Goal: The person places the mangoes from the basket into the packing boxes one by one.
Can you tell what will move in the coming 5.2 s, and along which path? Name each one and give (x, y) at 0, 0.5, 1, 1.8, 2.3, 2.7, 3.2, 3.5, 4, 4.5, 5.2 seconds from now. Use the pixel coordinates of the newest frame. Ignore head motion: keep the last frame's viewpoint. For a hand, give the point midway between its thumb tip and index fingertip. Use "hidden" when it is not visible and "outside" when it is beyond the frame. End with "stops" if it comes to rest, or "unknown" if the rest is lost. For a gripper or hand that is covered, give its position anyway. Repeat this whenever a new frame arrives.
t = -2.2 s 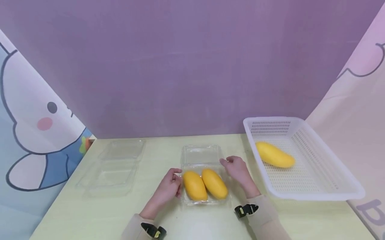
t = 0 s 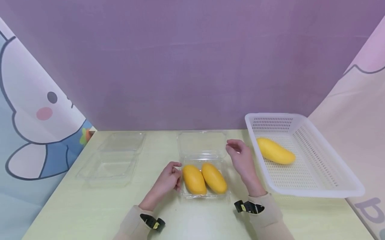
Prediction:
clear plastic clamshell box: (203, 169) (204, 170) (204, 173) stops
left hand: (180, 169) (180, 169) (179, 166) (178, 165) (179, 169) (179, 171) (178, 172) (175, 180) (179, 184) (180, 184) (180, 181)
right hand: (226, 144) (229, 140) (230, 148) (229, 166) (229, 175) (228, 178) (228, 179) (228, 179) (227, 179) (228, 181) (226, 182)

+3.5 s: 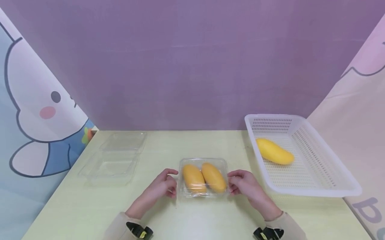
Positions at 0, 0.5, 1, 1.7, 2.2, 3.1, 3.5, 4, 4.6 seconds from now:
clear plastic clamshell box: (203, 177) (204, 177) (203, 177) (204, 175) (205, 172) (206, 167) (208, 162) (210, 157) (213, 153)
small orange-yellow mango: (214, 177) (214, 177) (214, 177) (214, 175) (215, 172) (213, 163) (215, 158) (216, 153) (219, 149)
small orange-yellow mango: (194, 179) (194, 179) (194, 179) (194, 176) (196, 174) (196, 169) (199, 164) (201, 158) (203, 154)
left hand: (175, 179) (180, 183) (181, 183) (181, 180) (183, 177) (174, 177) (156, 169) (136, 158) (113, 149)
right hand: (227, 178) (227, 178) (227, 181) (226, 182) (220, 174) (205, 175) (208, 171) (209, 164) (210, 159)

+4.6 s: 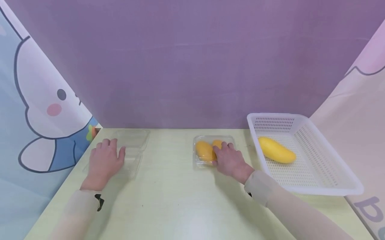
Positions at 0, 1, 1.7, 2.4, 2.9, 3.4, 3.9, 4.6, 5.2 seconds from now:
clear plastic clamshell box: (215, 151) (218, 145) stops
clear plastic clamshell box: (122, 154) (121, 156) (124, 156) (131, 158) (136, 157) (141, 157) (147, 157) (156, 158) (163, 159)
large yellow mango: (277, 151) (277, 151) (277, 151) (277, 151) (277, 151) (277, 151) (276, 151) (282, 157) (281, 153)
small orange-yellow mango: (205, 152) (209, 146) stops
left hand: (117, 147) (88, 154) (94, 160) (102, 162) (108, 161) (114, 160) (120, 161) (129, 162) (137, 163)
right hand: (212, 157) (216, 149) (222, 146) (237, 142) (256, 140) (264, 143) (264, 146) (272, 152) (269, 147)

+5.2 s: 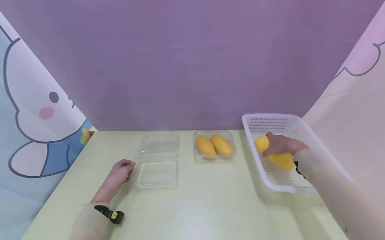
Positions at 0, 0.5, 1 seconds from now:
large yellow mango: (275, 153) (272, 143) (270, 139)
right hand: (263, 147) (262, 137) (261, 131)

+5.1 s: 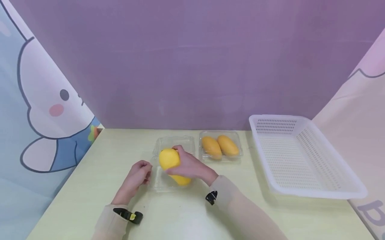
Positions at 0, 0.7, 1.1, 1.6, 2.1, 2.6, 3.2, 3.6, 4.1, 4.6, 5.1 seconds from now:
large yellow mango: (174, 167) (172, 172) stops
left hand: (149, 167) (150, 168) (150, 168) (148, 170) (146, 171) stops
right hand: (167, 160) (164, 168) (164, 170) (169, 167) (181, 155) (185, 165) (188, 164) (189, 156) (190, 147) (189, 140) (189, 137)

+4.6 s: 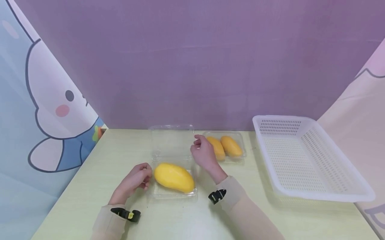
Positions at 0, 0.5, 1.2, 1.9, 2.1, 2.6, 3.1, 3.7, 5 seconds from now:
clear plastic clamshell box: (173, 165) (174, 166) (175, 168) (174, 172) stops
left hand: (148, 175) (149, 174) (151, 170) (149, 166) (149, 164) (151, 168) stops
right hand: (192, 141) (192, 138) (195, 144) (197, 158) (198, 163) (198, 173) (197, 174) (196, 181) (195, 183)

